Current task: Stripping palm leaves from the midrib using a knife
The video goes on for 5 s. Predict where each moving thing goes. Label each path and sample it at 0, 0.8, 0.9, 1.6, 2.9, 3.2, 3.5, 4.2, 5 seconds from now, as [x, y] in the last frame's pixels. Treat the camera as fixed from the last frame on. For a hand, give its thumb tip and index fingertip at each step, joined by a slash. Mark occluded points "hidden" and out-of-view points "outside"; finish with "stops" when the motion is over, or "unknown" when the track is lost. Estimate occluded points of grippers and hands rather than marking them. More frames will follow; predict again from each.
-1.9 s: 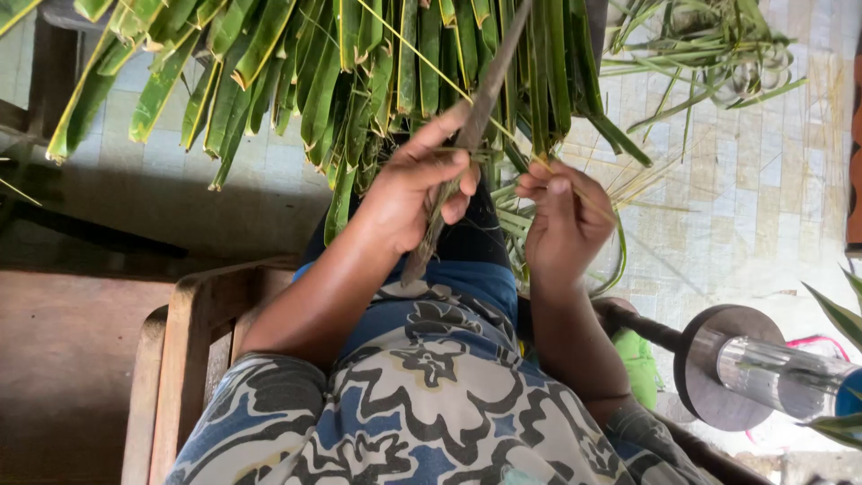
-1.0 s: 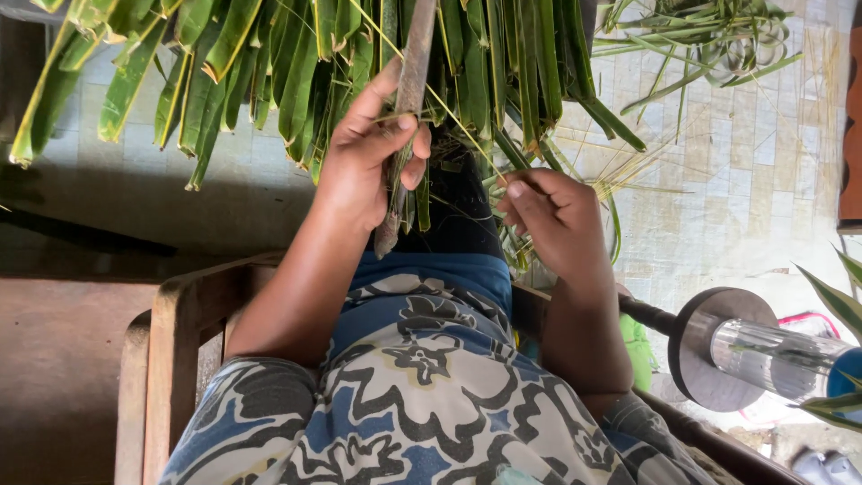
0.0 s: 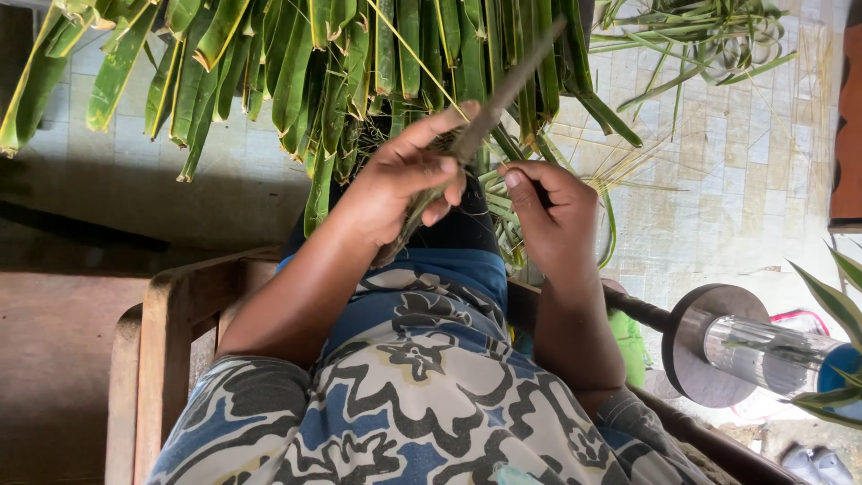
long metal knife: [467, 145] [482, 152] [473, 139] [423, 113] [431, 118] [413, 105] [357, 84] [489, 154] [490, 174]
thin yellow-green palm midrib: [442, 92] [457, 86] [449, 91] [466, 119] [452, 105] [451, 108] [461, 92] [527, 83] [470, 97]
left hand: [450, 167]/[468, 110] [465, 174]/[476, 127] [460, 162]/[470, 116] [423, 124]/[433, 85] [428, 146]/[429, 82] [411, 136]/[406, 62] [362, 105]/[343, 34] [473, 185]/[491, 136] [477, 196]/[498, 147]
right hand: [513, 169]/[503, 166] [500, 172]/[498, 162] [507, 171]/[502, 166] [513, 179]/[506, 171] [509, 181]/[509, 161] [519, 182]/[512, 173] [553, 163]/[545, 161] [543, 154]/[537, 150] [504, 173]/[501, 178]

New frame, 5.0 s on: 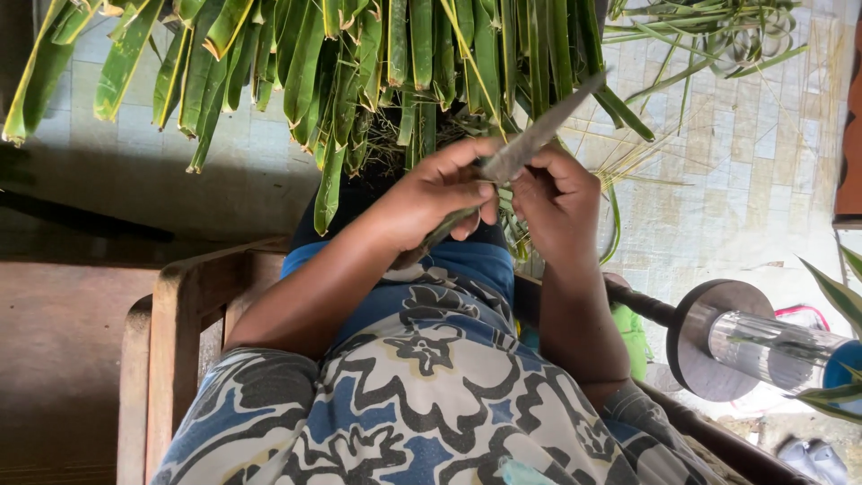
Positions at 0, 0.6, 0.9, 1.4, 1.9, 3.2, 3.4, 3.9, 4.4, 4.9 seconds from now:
long metal knife: [501, 167] [466, 130] [474, 138] [449, 116] [459, 120] [432, 103] [432, 109] [416, 98] [440, 113] [475, 141]
thin yellow-green palm midrib: [482, 88] [457, 82] [447, 73] [430, 71] [441, 75] [464, 103] [463, 103] [450, 97] [469, 115] [456, 89]
left hand: [488, 190]/[510, 140] [457, 149]/[469, 101] [466, 156]/[478, 109] [443, 136]/[448, 84] [452, 143]/[458, 91] [426, 127]/[424, 71] [428, 130]/[433, 75] [410, 117]/[406, 64] [433, 132]/[434, 85] [467, 162]/[475, 110]
right hand: [515, 166]/[513, 171] [515, 179]/[516, 175] [515, 174]/[515, 165] [530, 168]/[531, 152] [524, 165]/[522, 158] [538, 177]/[529, 178] [529, 176]/[521, 176] [528, 173]/[519, 172] [522, 168]/[515, 164] [527, 164]/[524, 157]

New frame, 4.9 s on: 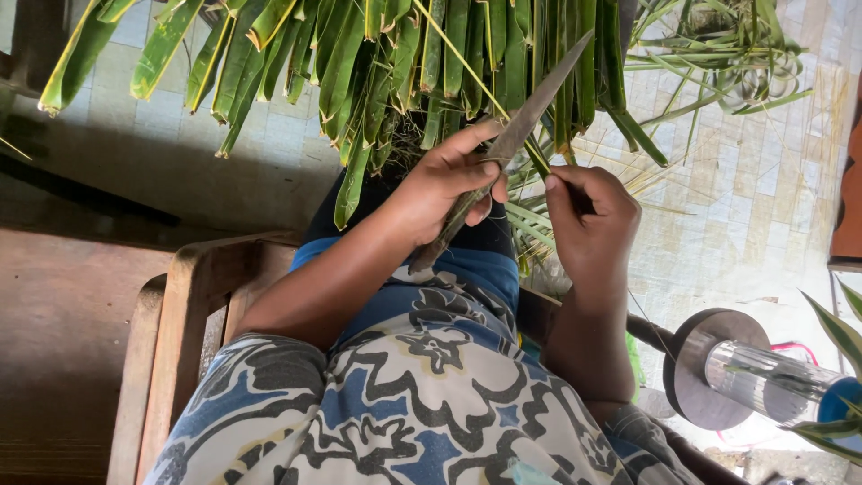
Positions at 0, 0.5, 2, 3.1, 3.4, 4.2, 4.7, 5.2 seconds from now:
long metal knife: [502, 151] [477, 121] [512, 168] [492, 138] [474, 123] [512, 161] [525, 196] [493, 146]
thin yellow-green palm midrib: [492, 100] [502, 122] [506, 112] [488, 94] [501, 125] [506, 116] [507, 119] [492, 103]
left hand: [493, 171]/[505, 122] [465, 142]/[473, 94] [504, 184]/[521, 138] [483, 156]/[497, 112] [468, 145]/[477, 95] [500, 180]/[515, 135] [516, 214]/[536, 165] [482, 167]/[497, 117]

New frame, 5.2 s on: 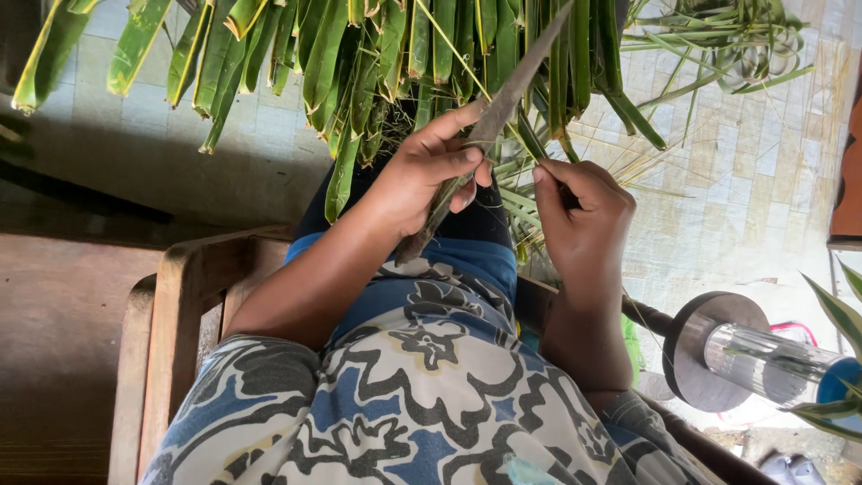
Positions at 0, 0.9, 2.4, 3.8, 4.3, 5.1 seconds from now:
long metal knife: [485, 133] [463, 116] [475, 128] [445, 100] [443, 103] [426, 94]
thin yellow-green palm midrib: [482, 89] [499, 116] [503, 127] [497, 119] [493, 121] [496, 130]
left hand: [474, 156]/[488, 103] [453, 136]/[464, 83] [464, 147]/[475, 98] [442, 127]/[440, 62] [438, 126]/[443, 71] [422, 110]/[423, 56]

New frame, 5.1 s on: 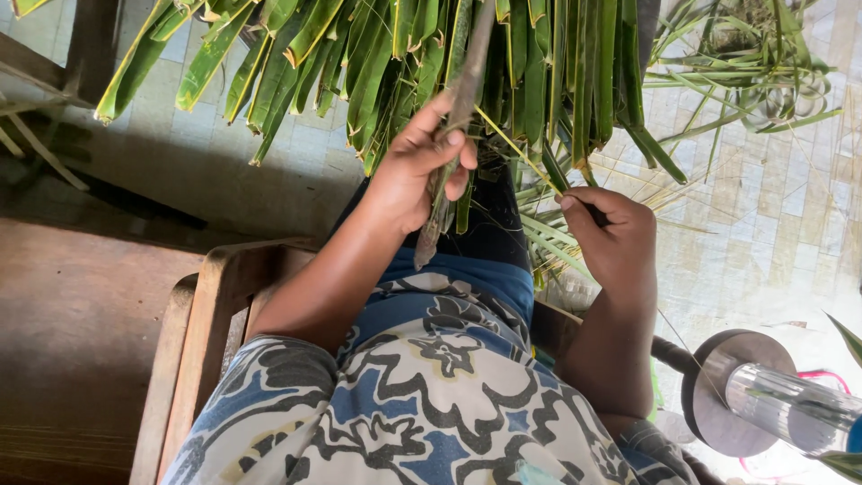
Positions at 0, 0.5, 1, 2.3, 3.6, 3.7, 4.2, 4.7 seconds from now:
long metal knife: [459, 119] [452, 119] [539, 196] [524, 176] [517, 171] [527, 192] [524, 190] [522, 181]
thin yellow-green palm midrib: [523, 155] [517, 141] [515, 138] [581, 130] [515, 131] [507, 131] [504, 132] [509, 126]
left hand: [455, 133]/[458, 85] [452, 129]/[453, 92] [529, 216]/[546, 176] [520, 195]/[530, 174] [506, 193]/[526, 148] [514, 212]/[538, 168] [510, 208]/[535, 168] [511, 201]/[526, 156]
right hand: [566, 202]/[561, 198] [565, 195]/[557, 193] [557, 194]/[561, 186] [593, 178]/[580, 174] [562, 194]/[556, 191] stops

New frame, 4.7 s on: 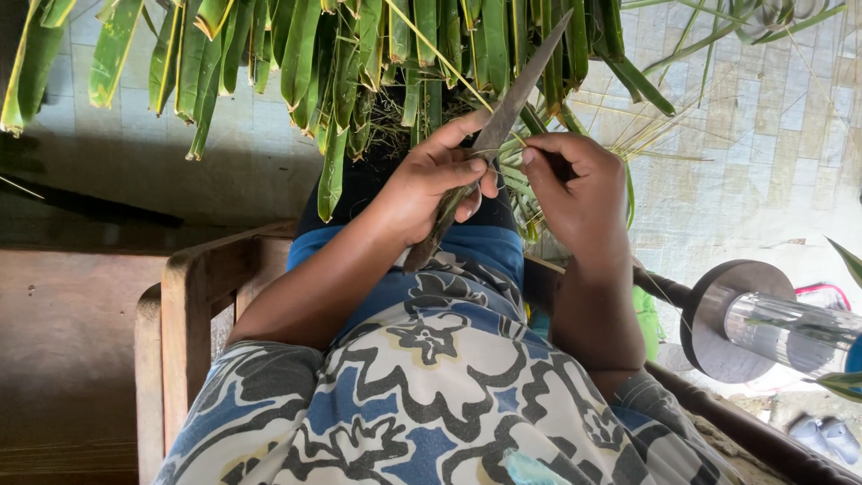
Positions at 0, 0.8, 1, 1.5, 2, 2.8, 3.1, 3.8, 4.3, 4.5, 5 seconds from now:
long metal knife: [489, 141] [474, 131] [506, 158] [507, 161] [499, 157] [462, 121] [507, 166] [474, 126] [468, 127] [449, 114] [523, 154]
thin yellow-green palm midrib: [465, 81] [463, 74] [464, 78] [465, 80] [460, 81] [452, 70] [458, 75] [456, 67] [544, 80] [581, 85] [502, 77]
left hand: [479, 167]/[491, 112] [471, 154]/[483, 93] [494, 181]/[510, 127] [497, 182]/[512, 129] [489, 180]/[508, 126] [459, 145]/[463, 84] [499, 188]/[519, 138] [472, 155]/[485, 99] [462, 152]/[474, 94] [450, 137]/[454, 76] [511, 184]/[527, 115]
right hand: [531, 152]/[529, 147] [532, 151]/[534, 144] [531, 152]/[534, 148] [532, 154]/[534, 150] [534, 152]/[531, 149] [545, 150]/[542, 147] [538, 152]/[541, 153] [520, 155]/[520, 132] [636, 127]/[625, 127] [663, 135]/[677, 122] [597, 137]/[611, 133]

